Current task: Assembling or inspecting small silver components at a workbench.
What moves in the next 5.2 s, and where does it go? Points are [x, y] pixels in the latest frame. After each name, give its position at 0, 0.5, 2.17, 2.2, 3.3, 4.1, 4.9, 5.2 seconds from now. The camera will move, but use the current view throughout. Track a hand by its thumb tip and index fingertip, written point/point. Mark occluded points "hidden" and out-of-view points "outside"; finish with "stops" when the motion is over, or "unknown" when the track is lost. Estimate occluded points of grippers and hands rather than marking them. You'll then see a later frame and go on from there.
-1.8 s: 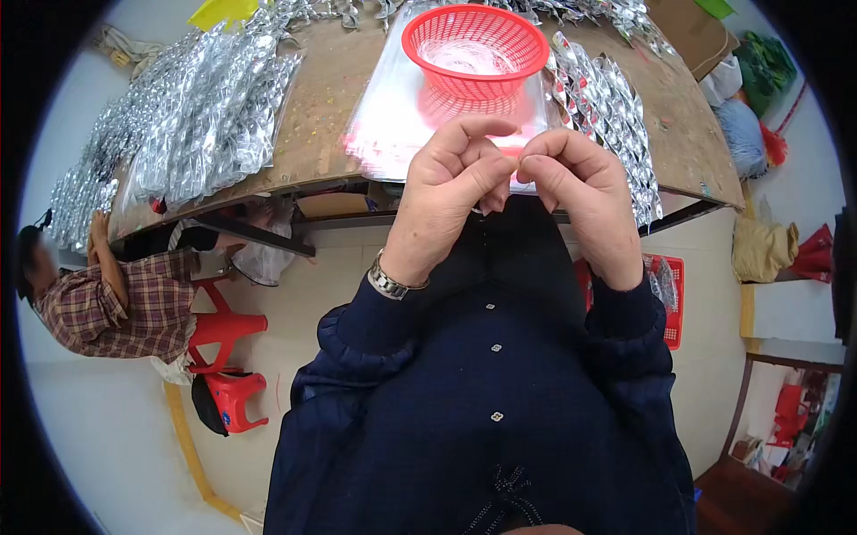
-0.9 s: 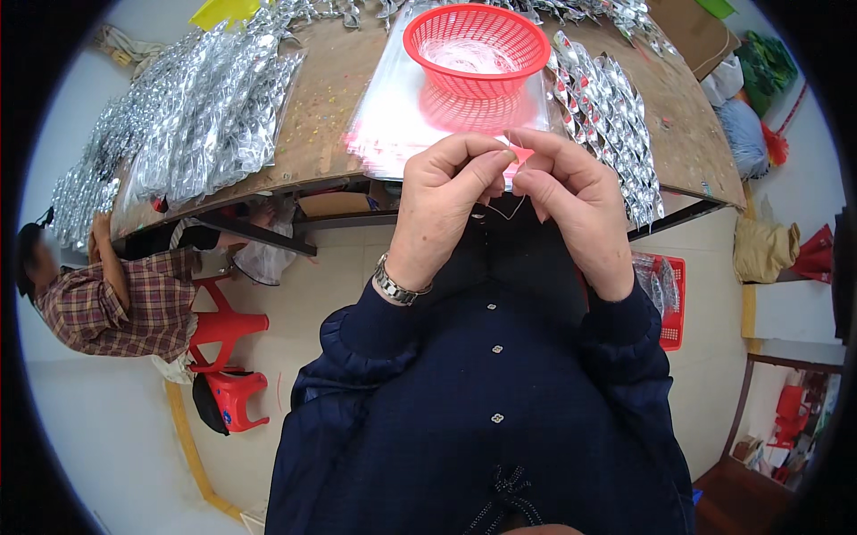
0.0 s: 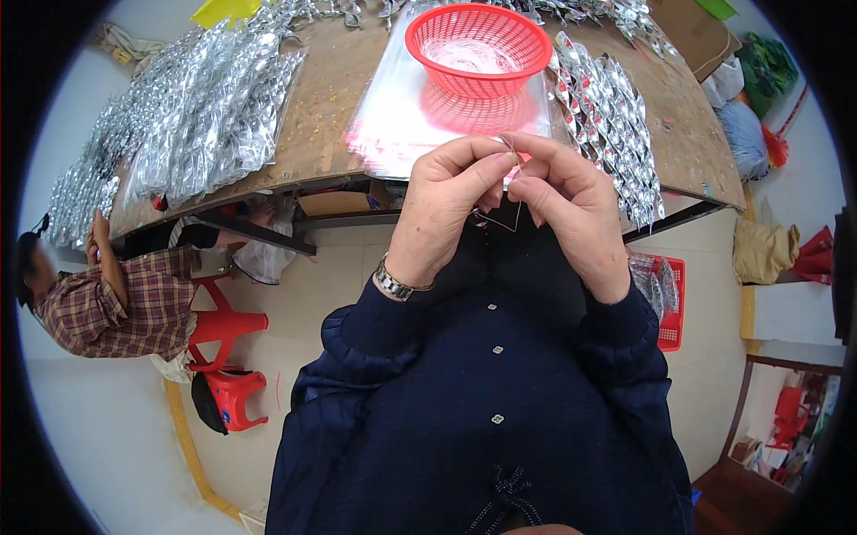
twisted silver strip: [482, 218] [481, 222] [485, 246] [485, 247] [501, 226] hidden hidden hidden
thin clear string: [517, 198] [518, 199] [517, 207] [516, 207] [552, 156] [533, 176] [538, 186] [538, 190]
left hand: [504, 154]/[513, 153] [504, 156]/[514, 157] [521, 178]/[530, 170] [522, 176]/[532, 170] [521, 174]/[528, 175] [526, 180]/[533, 182] [524, 181]/[535, 190] [530, 191]/[541, 204]

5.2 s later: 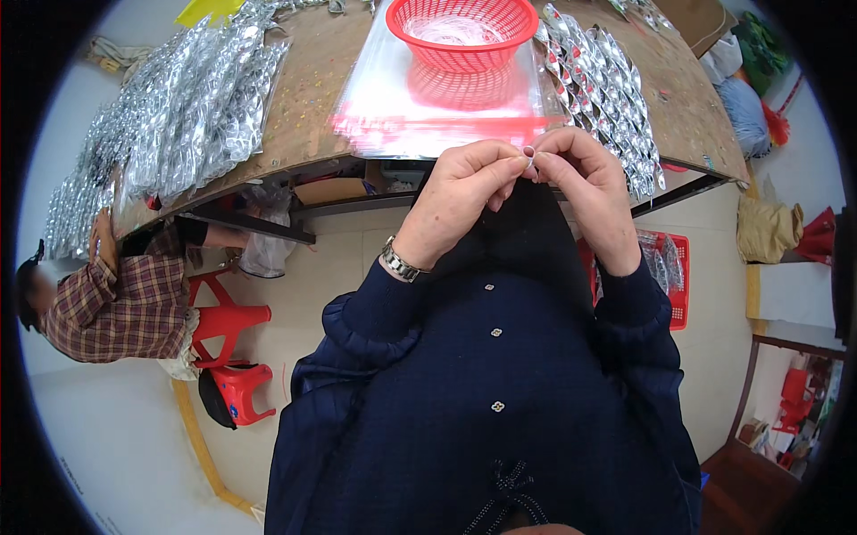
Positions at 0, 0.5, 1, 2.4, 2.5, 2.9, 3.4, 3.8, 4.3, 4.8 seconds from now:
thin clear string: [529, 160] [529, 162] [533, 157] [526, 153] [527, 154] [528, 153] [529, 155] [530, 152] [528, 153] [547, 147]
right hand: [543, 158]/[537, 158] [540, 160]/[534, 160] [559, 156]/[551, 150] [542, 156]/[543, 151] [542, 156]/[543, 151] [543, 153]/[544, 150] [540, 151]/[535, 155] [543, 148]/[528, 150] [532, 153]/[522, 150] [573, 128]/[560, 133]

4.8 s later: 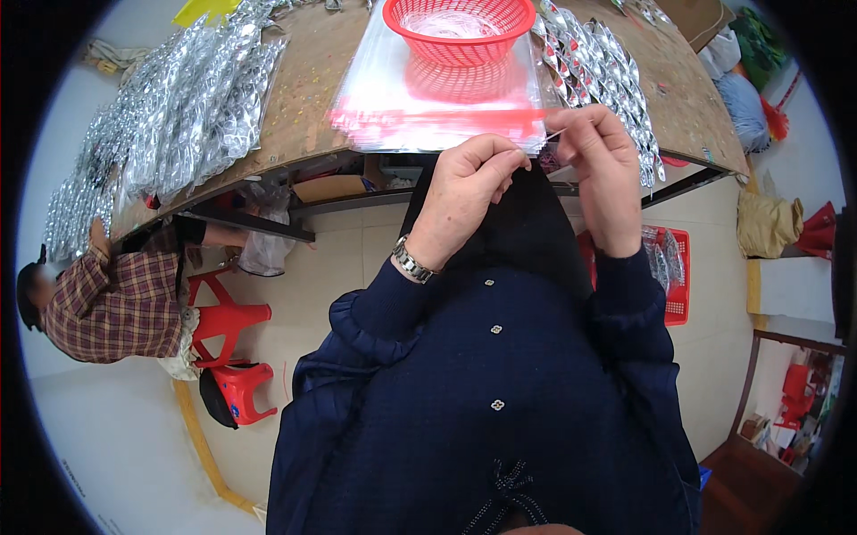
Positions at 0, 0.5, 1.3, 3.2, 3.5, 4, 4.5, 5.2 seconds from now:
twisted silver strip: hidden hidden hidden [533, 153] [549, 155] [595, 146] [573, 102] hidden
thin clear string: [546, 139] [601, 127] [579, 136] [528, 63] [551, 41] hidden hidden hidden
left hand: [516, 155]/[527, 162] [505, 157]/[514, 168] [543, 163]/[552, 174] [539, 69]/[541, 58] [556, 39]/[563, 35] [552, 69]/[540, 37] [539, 125]/[553, 117] [393, 31]/[397, 27]
right hand: [573, 119]/[559, 125] [698, 97]/[687, 98] [634, 82]/[627, 88] [555, 152]/[555, 141] [558, 146]/[562, 145] [593, 88]/[597, 97] [568, 40]/[574, 46] [572, 41]/[583, 40]

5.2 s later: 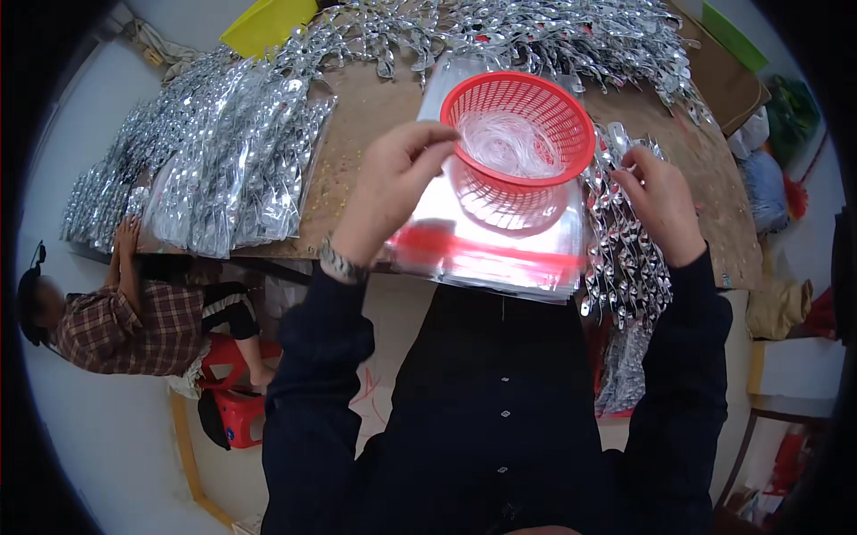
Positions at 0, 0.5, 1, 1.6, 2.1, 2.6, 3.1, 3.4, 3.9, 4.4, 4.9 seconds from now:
twisted silver strip: hidden hidden hidden hidden hidden hidden hidden [374, 88] [366, 100] [353, 110] [384, 152]
bunch of twisted silver strips: [388, 45] [388, 45] [404, 31] [394, 39] [388, 72] [383, 87] [383, 89] [365, 137] stops
left hand: [448, 150]/[452, 140] [426, 74]/[408, 57] [431, 66]/[413, 48] [392, 88]/[396, 74] [366, 147]/[374, 118] [386, 156]/[391, 134] [385, 155]/[392, 143] [360, 156]/[368, 137] [343, 150]/[348, 126] [329, 147]/[343, 123] [150, 247]/[162, 207]
right hand: [620, 172]/[631, 169] [645, 243]/[645, 236] [655, 270]/[653, 264] [640, 281]/[638, 275] [621, 310]/[623, 305] [610, 324]/[612, 318] [608, 334]/[609, 330] [596, 342]/[596, 336] [584, 348]/[586, 342] [576, 354]/[578, 348] [590, 331]/[584, 293]

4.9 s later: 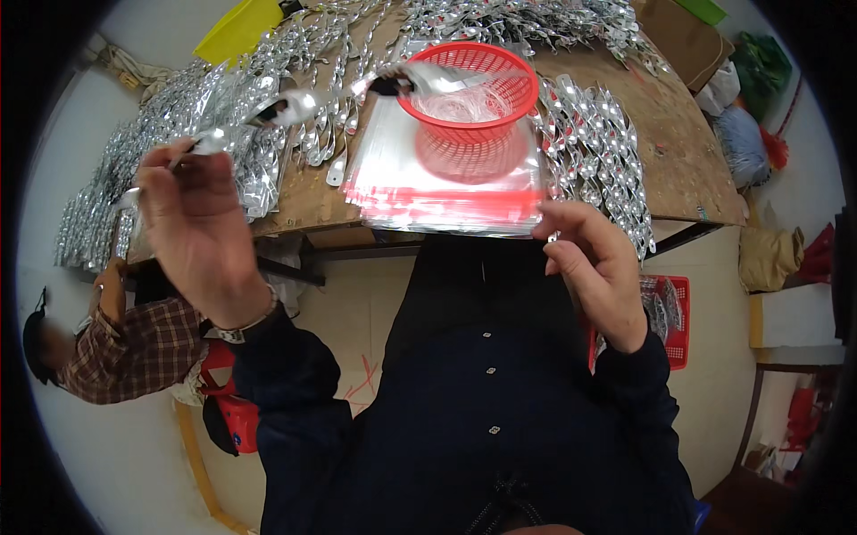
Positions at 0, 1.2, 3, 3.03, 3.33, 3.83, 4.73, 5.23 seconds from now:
twisted silver strip: [341, 96] [487, 267] [418, 230] [419, 230] [419, 230] [420, 230] [444, 204] [463, 221]
thin clear string: hidden hidden hidden hidden hidden [464, 92] [458, 129] [499, 148]
left hand: [152, 183]/[164, 150] [485, 274]/[491, 237] [414, 197]/[433, 197] [415, 197]/[434, 197] unknown
right hand: [556, 248]/[544, 211] [491, 247]/[491, 243] [473, 89]/[481, 90] [474, 88]/[482, 89] [460, 103]/[474, 99] [465, 81]/[473, 87] [491, 103]/[476, 118] [516, 152]/[502, 160]

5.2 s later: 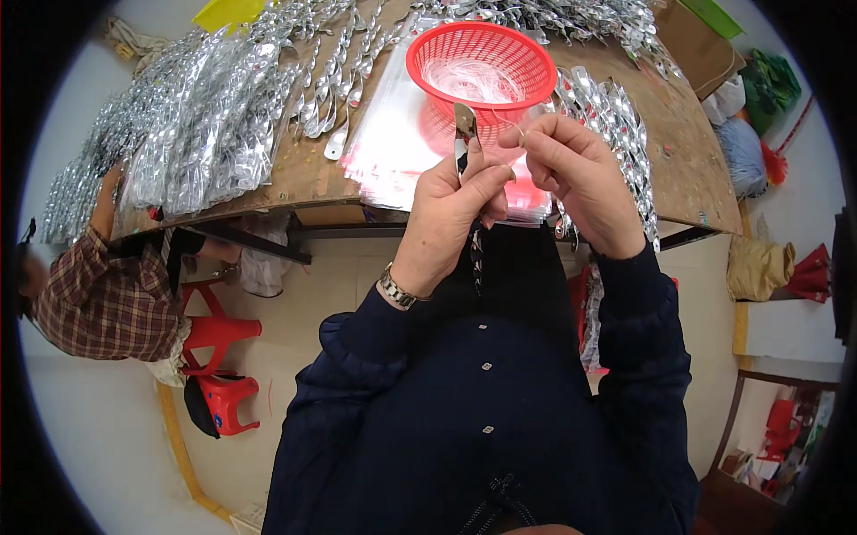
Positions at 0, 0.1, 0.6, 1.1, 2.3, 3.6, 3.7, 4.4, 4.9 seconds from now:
twisted silver strip: [470, 203] [470, 205] [471, 212] [472, 211] [492, 199] [529, 204] [532, 206] [558, 229] [547, 236]
thin clear string: [514, 130] [527, 133] [515, 145] [541, 151] [524, 141] [530, 140] [532, 140] [543, 171] [537, 190]
left hand: [499, 168]/[508, 170] [496, 167]/[503, 172] [500, 183]/[503, 192] [495, 186]/[507, 200] [496, 190]/[515, 190] [530, 212]/[535, 206] [532, 219]/[536, 210] [537, 224]/[549, 214] [536, 232]/[543, 226]
right hand: [533, 136]/[517, 143] [541, 140]/[527, 140] [526, 198]/[517, 176] [565, 182]/[563, 182] [544, 176]/[546, 176] [560, 174]/[563, 167] [564, 178]/[567, 168] [579, 221]/[578, 218] [562, 230]/[562, 228]

